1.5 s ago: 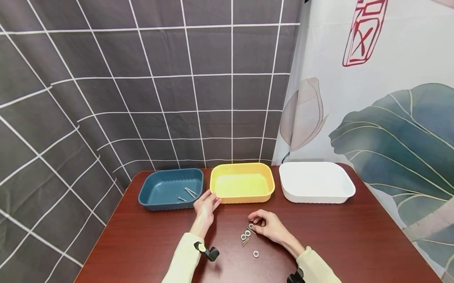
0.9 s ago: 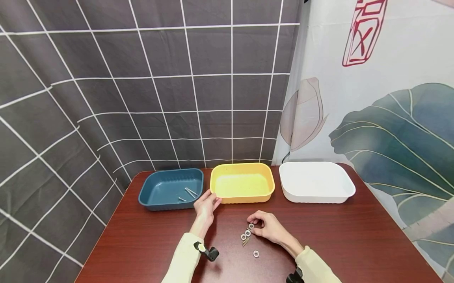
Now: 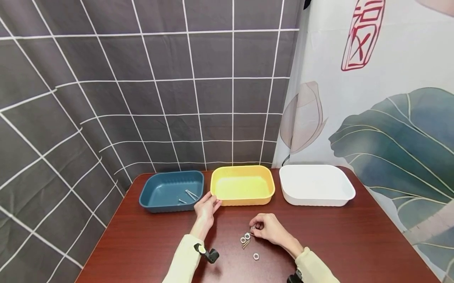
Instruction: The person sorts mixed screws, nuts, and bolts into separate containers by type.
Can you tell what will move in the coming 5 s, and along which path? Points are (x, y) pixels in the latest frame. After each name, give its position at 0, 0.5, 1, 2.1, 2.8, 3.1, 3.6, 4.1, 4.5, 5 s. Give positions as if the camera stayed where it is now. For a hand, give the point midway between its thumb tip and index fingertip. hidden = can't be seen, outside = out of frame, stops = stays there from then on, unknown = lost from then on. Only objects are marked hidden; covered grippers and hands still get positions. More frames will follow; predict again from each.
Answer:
silver hex nut: (252, 229) (253, 204) (253, 188) hidden hidden hidden hidden hidden hidden hidden
right hand: (255, 230) (256, 205) (256, 189) (262, 192) (262, 232) (261, 247) (258, 256) (257, 262) stops

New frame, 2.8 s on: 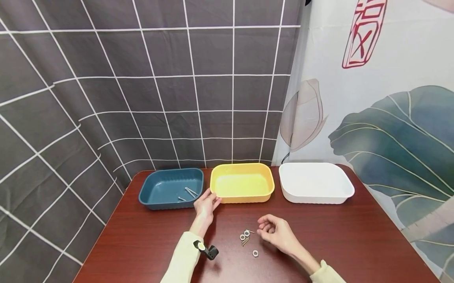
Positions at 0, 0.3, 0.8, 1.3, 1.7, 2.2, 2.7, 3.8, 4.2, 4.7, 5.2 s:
silver hex nut: (255, 253) (255, 253) (255, 253) (255, 253) (256, 254) (255, 253) (262, 213) (256, 186) (255, 186) hidden hidden
right hand: (261, 230) (261, 244) (258, 253) (257, 259) (257, 259) (258, 257) (265, 216) (260, 187) (259, 187) (257, 187) (255, 204)

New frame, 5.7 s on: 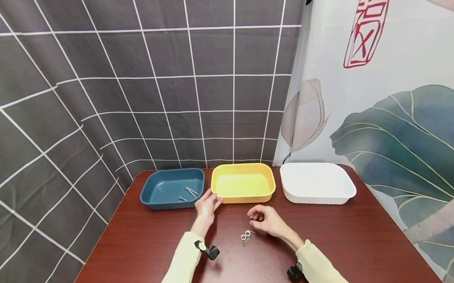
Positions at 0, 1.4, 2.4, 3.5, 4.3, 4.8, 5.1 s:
silver hex nut: (248, 233) (248, 233) (249, 227) (253, 194) (254, 188) hidden hidden
right hand: (252, 221) (250, 236) (251, 230) (256, 196) (256, 189) (259, 184) (259, 185)

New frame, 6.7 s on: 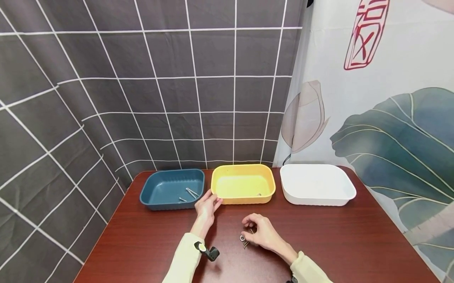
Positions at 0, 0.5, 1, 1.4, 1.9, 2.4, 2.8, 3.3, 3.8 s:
silver hex nut: (242, 237) (242, 237) (242, 238) (242, 237) (242, 237) (245, 231) (249, 218) (253, 201) (253, 192)
right hand: (246, 231) (245, 236) (245, 240) (245, 242) (246, 241) (248, 235) (253, 221) (256, 204) (257, 195)

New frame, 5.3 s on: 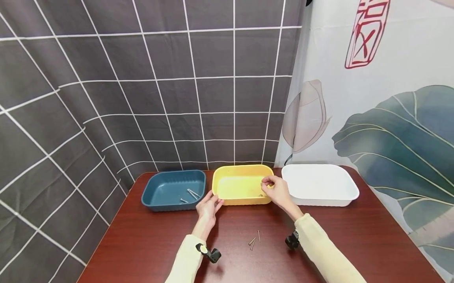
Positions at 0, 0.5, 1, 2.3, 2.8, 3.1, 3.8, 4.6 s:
left hand: (218, 194) (218, 196) (221, 207) (243, 233) (248, 238) (252, 239) (257, 242) (253, 241)
right hand: (266, 184) (289, 180) (333, 176) (360, 195) stops

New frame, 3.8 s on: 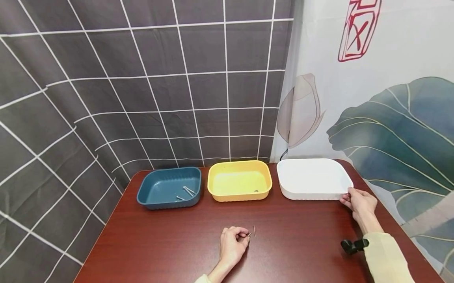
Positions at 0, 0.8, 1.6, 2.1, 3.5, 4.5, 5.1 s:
thin brass-colored screw: (248, 236) (249, 233) (259, 203) (276, 186) (303, 180) (308, 191) (308, 191)
left hand: (252, 238) (249, 236) (262, 207) (279, 189) (306, 181) (250, 208) (249, 229)

